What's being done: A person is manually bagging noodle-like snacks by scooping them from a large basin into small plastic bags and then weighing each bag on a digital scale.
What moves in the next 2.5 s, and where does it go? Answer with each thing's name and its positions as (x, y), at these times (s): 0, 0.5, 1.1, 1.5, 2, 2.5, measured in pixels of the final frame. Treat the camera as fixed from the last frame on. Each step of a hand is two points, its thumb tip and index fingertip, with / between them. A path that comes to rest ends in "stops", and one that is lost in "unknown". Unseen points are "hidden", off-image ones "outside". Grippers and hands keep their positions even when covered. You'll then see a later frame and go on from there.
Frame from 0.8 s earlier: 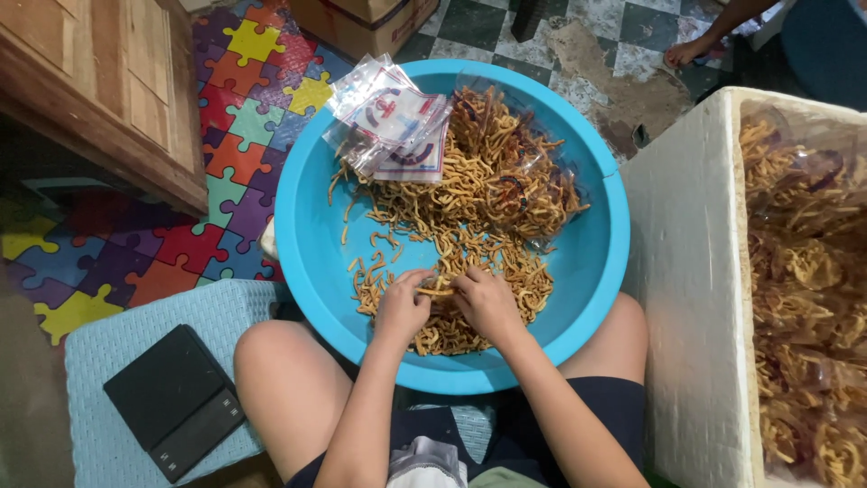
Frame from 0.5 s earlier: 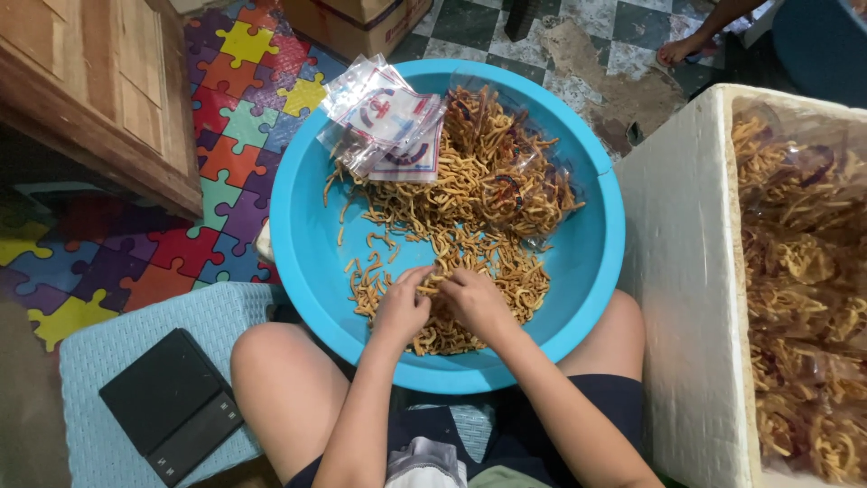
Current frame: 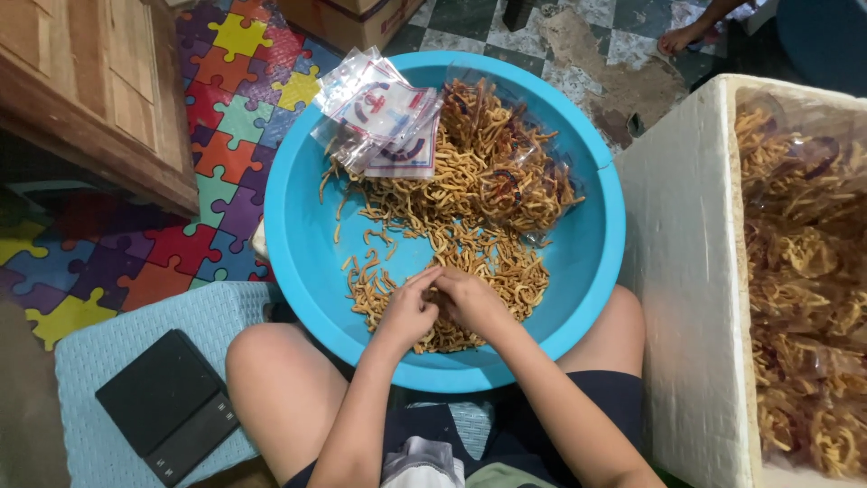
clear plastic bag of noodle snacks: (443, 312) (439, 313) (440, 306) (440, 287) (439, 279) (443, 285)
left hand: (428, 309)/(443, 272) (423, 303)/(436, 266) (409, 290)/(440, 276) (374, 253)/(363, 234) (430, 292)/(428, 264) (434, 296)/(439, 275)
right hand: (444, 298)/(437, 294) (441, 290)/(442, 290) (455, 306)/(461, 304) (462, 282)/(460, 282) (482, 258)/(476, 233) (494, 281)/(486, 256)

